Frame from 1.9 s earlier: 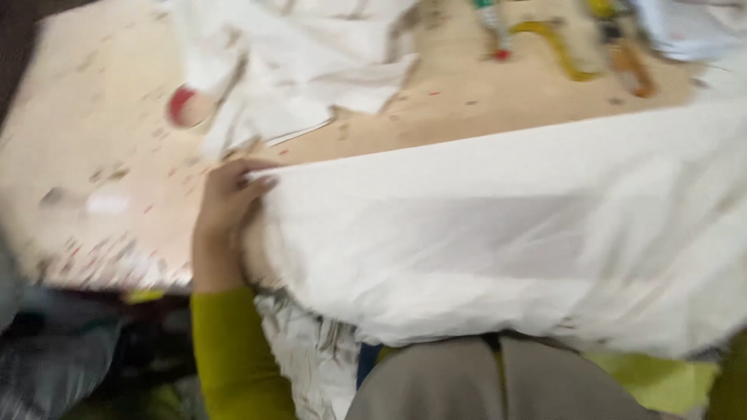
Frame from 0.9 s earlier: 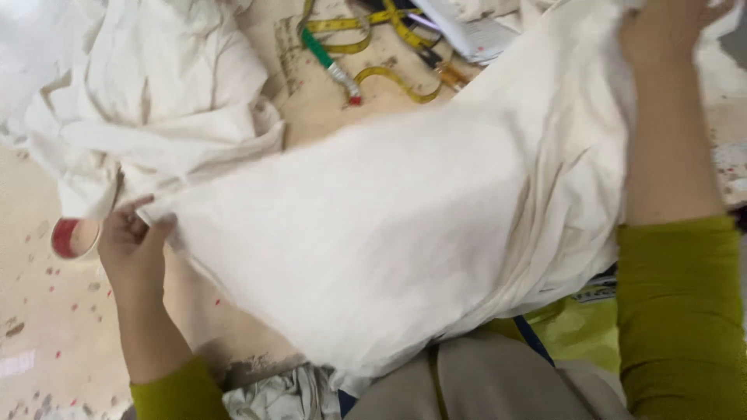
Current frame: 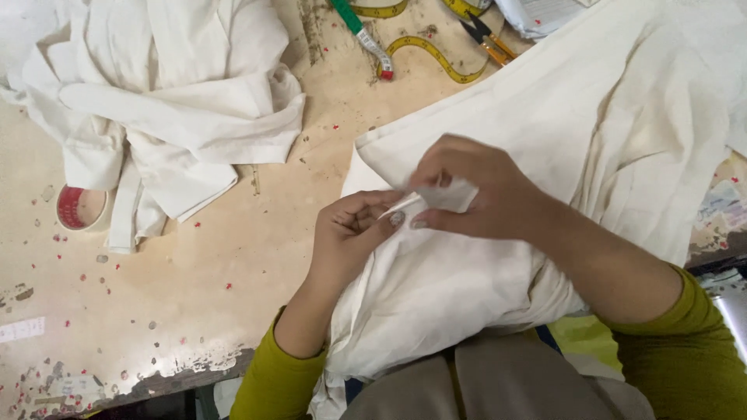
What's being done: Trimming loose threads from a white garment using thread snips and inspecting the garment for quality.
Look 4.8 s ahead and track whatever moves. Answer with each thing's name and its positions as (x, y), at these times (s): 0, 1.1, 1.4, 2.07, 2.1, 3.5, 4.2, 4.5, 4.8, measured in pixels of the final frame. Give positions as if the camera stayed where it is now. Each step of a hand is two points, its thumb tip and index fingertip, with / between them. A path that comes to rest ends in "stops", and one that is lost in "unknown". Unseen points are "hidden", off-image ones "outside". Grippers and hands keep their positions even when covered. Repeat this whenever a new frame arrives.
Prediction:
white garment: (514, 239) (490, 241) (492, 227) (472, 233) (467, 239) (468, 247) (462, 242) stops
orange-handled thread snips: (488, 39) (488, 39) (487, 37) (446, 158) (434, 177) (420, 209) (427, 184) (424, 193) (418, 199)
left hand: (403, 218)/(400, 197) (387, 209)/(395, 209) (373, 198)/(382, 205) (356, 191)/(369, 187) (354, 192)/(368, 188) (375, 203)/(388, 202) (365, 201)/(377, 204) (363, 203)/(374, 209) (371, 207)/(382, 207)
right hand: (416, 206)/(414, 184) (405, 197)/(410, 184) (499, 62)/(499, 65) (437, 159)/(446, 176) (429, 173)/(438, 186) (420, 200)/(404, 203) (420, 190)/(414, 161) (423, 198)/(416, 181) (419, 203)/(410, 185)

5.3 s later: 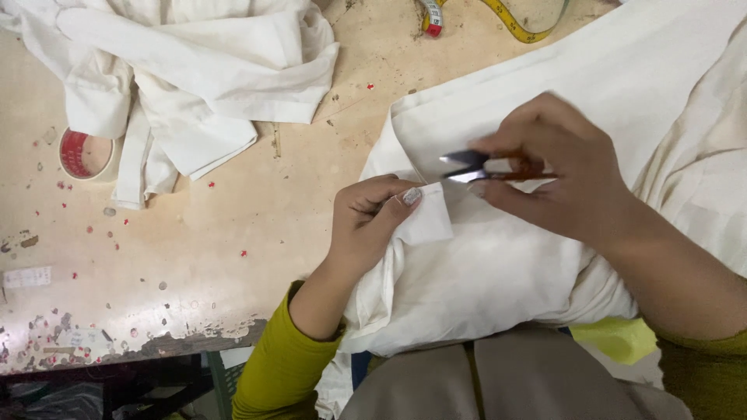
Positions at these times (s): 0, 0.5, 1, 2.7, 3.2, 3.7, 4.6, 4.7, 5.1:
white garment: (519, 245) (524, 236) (514, 254) (528, 233) (511, 244) (546, 246) (549, 244) (532, 235) (518, 203)
orange-handled thread snips: (488, 167) (556, 122) (469, 186) (521, 81) outside stops
yellow measuring tape with green end: (500, 12) (500, 12) (500, 12) (500, 12) (500, 12) (500, 12) (500, 12) (500, 12) outside
left hand: (415, 192)/(428, 192) (421, 185)/(436, 190) (402, 182)/(415, 168) (413, 186)/(428, 182) (401, 208)/(393, 174) (435, 276)/(439, 276) (357, 259)/(355, 234) (354, 258)/(356, 232) (351, 237)/(355, 215)
right hand: (476, 183)/(476, 148) (509, 128)/(504, 153) (459, 195)/(473, 192) (511, 104)/(518, 82) (411, 196)/(398, 179) outside (586, 47)/(593, 36) (563, 15)/(577, 9) outside

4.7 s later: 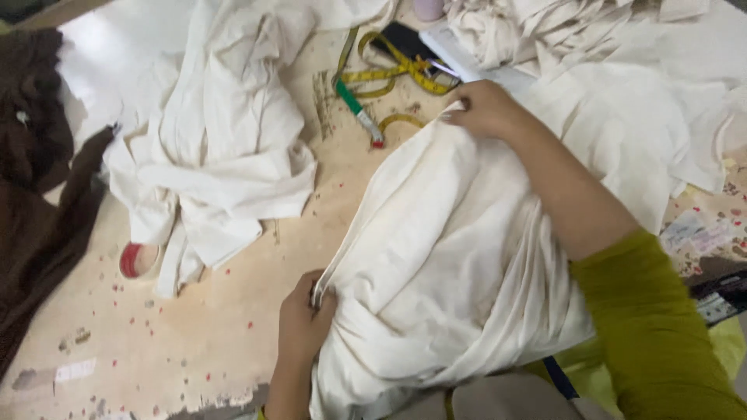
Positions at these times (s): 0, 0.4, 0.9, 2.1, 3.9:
white garment: (461, 262) (453, 243) (453, 240) (485, 256) (461, 244)
yellow measuring tape with green end: (385, 73) (386, 69) (390, 71) (405, 120) (405, 120)
left hand: (330, 295)/(331, 277) (328, 282)/(332, 267) (328, 279)/(334, 263) (238, 330)/(233, 314) (314, 304)/(308, 298)
right hand: (445, 122)/(455, 117) (408, 91)/(410, 73) (429, 98)/(420, 100) (532, 101)/(560, 115) (543, 121)/(534, 106)

